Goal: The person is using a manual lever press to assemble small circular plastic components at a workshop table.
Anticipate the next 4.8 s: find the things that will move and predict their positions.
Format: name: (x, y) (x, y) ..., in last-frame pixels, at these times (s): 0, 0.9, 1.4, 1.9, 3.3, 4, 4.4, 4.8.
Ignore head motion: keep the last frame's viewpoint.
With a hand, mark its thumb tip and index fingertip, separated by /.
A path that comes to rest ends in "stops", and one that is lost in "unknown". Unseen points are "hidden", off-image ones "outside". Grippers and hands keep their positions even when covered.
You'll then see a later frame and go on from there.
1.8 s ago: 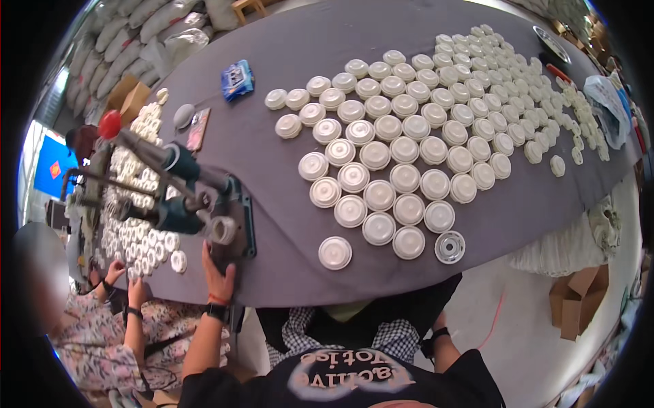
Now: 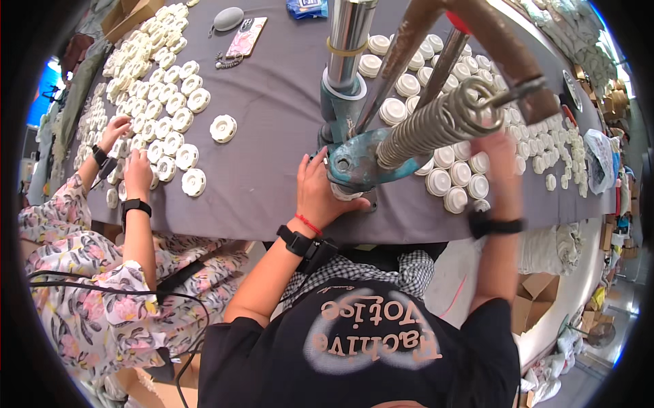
press lever with red knob: (441, 66) (441, 66) (441, 66) (441, 66) (462, 81) (414, 188) (458, 109) (423, 64)
round white plastic cap: (346, 190) (357, 204) (357, 204) (357, 204) (362, 202) (360, 187) (365, 186) (260, 162)
round white plastic cap: (430, 175) (430, 175) (430, 175) (430, 175) (430, 175) (430, 175) (430, 175) (412, 198)
left hand: (359, 207)/(340, 165) (338, 234)/(323, 210) (537, 346)/(551, 341) (508, 369)/(493, 369) (375, 213)/(366, 179) (377, 199)/(349, 161) (385, 193)/(358, 154) (294, 172)/(260, 145)
right hand: (478, 128)/(468, 130) (590, 168)/(586, 163) unknown

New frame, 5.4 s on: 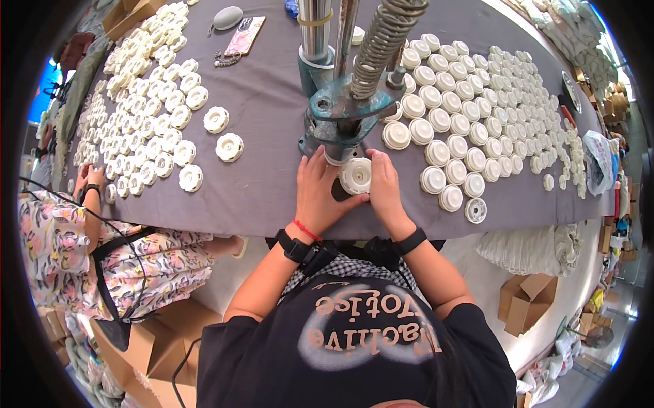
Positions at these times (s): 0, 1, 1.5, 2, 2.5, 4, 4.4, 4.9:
press lever with red knob: (401, 41) (422, 33) (417, 174) (422, 115) outside stops
round white plastic cap: (356, 175) (339, 163) (347, 168) (326, 155) (312, 137) (312, 137) (312, 137) (328, 146)
left hand: (363, 200)/(342, 154) (357, 173)/(341, 135) (359, 191)/(343, 134) (324, 160)/(312, 133) (220, 163)/(243, 154) (193, 128)/(206, 122) (243, 155)/(239, 147) (345, 157)/(308, 106)
right hand: (378, 153)/(368, 151) outside (425, 221)/(432, 169) (502, 175)/(482, 154) (406, 140)/(415, 115) (214, 148)/(191, 138) (334, 204)/(322, 188) (364, 149)/(362, 124)

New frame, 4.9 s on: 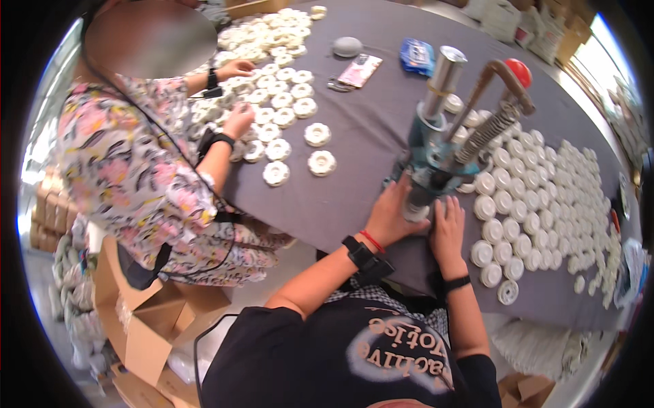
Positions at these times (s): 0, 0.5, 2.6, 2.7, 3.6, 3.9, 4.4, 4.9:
press lever with red knob: (503, 107) (503, 107) (484, 110) (486, 110) (486, 242) (456, 238) (463, 217) (451, 225)
round white plastic cap: (414, 211) (318, 189) stops
round white plastic cap: (466, 185) (442, 218) (423, 186) (423, 187) (409, 185) (416, 183) (417, 179) (415, 178)
left hand: (424, 223)/(409, 173) (366, 218)/(347, 176) (413, 222)/(417, 186) (416, 222)/(419, 186) (403, 225)/(414, 197) (405, 227)/(417, 193) (413, 214)/(413, 182) (409, 221)/(415, 185)
right hand: (440, 221)/(446, 200) (455, 225)/(444, 216) (489, 33)/(471, 34) (490, 33)/(473, 34) (493, 278)/(485, 212) (445, 268)/(444, 234) (460, 264)/(458, 225) (446, 255)/(456, 219)

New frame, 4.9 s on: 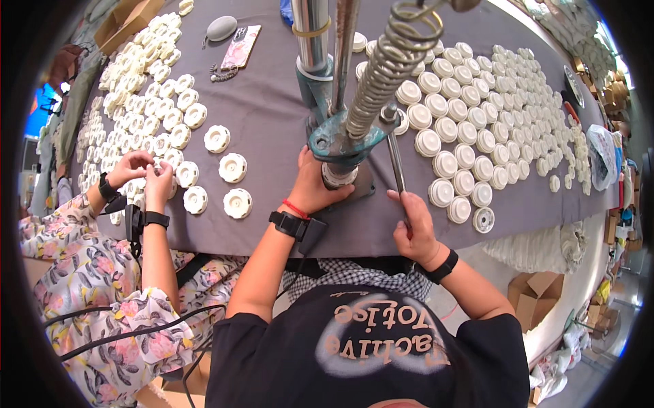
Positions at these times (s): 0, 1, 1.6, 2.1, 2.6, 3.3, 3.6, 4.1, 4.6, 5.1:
press lever with red knob: (399, 178) (478, 152) (426, 206) (403, 176) (421, 202) (406, 177) (412, 185) (389, 155) (424, 173) (417, 87)
round white plastic cap: (339, 176) (347, 181) (348, 189) (348, 182) (355, 192) (355, 193) (353, 191) (350, 184) (347, 217) (328, 227)
left hand: (351, 192)/(342, 150) (365, 192)/(344, 154) (368, 196)/(345, 160) (371, 198)/(320, 153) (372, 196)/(334, 165) (378, 206)/(332, 168) (371, 199)/(346, 167) (369, 193)/(335, 162) (357, 223)/(321, 183) (345, 240)/(317, 205)
right hand: (405, 221)/(404, 185) (535, 122)/(488, 55) (433, 258)/(418, 213) (404, 210)/(399, 193) (416, 240)/(409, 235) (402, 197)/(399, 183) (417, 220)/(413, 207) (394, 192)/(397, 175) (446, 205)/(470, 149) (361, 223)/(357, 203)

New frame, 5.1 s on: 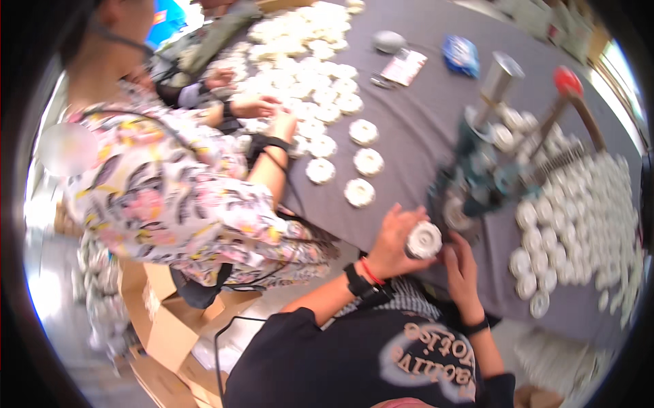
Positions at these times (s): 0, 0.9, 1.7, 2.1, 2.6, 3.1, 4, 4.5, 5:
press lever with red knob: (549, 128) (549, 128) (549, 128) (549, 128) (549, 128) (549, 128) (549, 128) (549, 128) (530, 96)
round white plastic cap: (423, 240) (381, 151) (381, 153) (381, 152) (380, 150) (379, 148) (368, 141) stops
round white plastic cap: hidden hidden hidden hidden hidden hidden (493, 236) (453, 212) (448, 204)
left hand: (428, 259)/(425, 214) (397, 160)/(386, 137) (399, 162)/(383, 137) unknown
right hand: (448, 251)/(450, 233) (474, 264)/(483, 251) (471, 258)/(480, 254) (473, 257)/(482, 252) (473, 259)/(482, 253) (470, 257)/(478, 244) (482, 239)/(493, 222) (470, 206)/(464, 201) (577, 47)/(567, 29)

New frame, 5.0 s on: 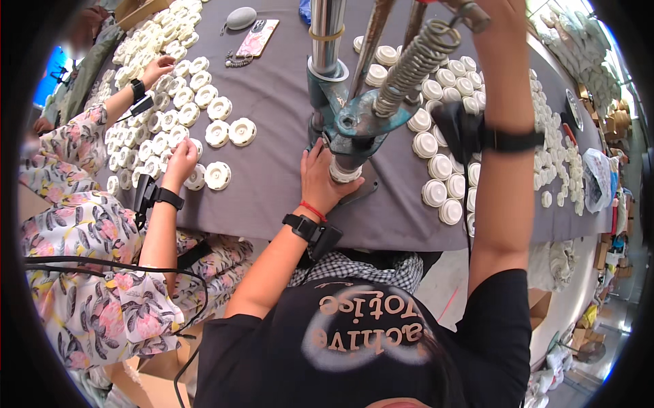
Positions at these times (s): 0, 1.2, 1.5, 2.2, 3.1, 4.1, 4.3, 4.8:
press lever with red knob: (414, 29) (429, 57) (423, 50) (397, 160) (417, 49) (417, 49) (419, 43) (456, 105)
round white plastic cap: (345, 170) (352, 173) (345, 169) (345, 162) (254, 156) stops
round white plastic cap: (425, 145) (425, 145) (425, 145) (425, 145) (396, 191) (339, 168) (346, 166) (345, 168)
left hand: (360, 181)/(341, 148) (352, 190)/(356, 150) (362, 183)/(349, 147) (358, 184)/(340, 137) (328, 190)/(294, 146) (359, 177)/(346, 149) (363, 173)/(348, 146) (361, 177)/(334, 141)
right hand: outside outside outside (397, 184)/(405, 156) (400, 193)/(397, 176) outside outside (476, 96)/(469, 46)

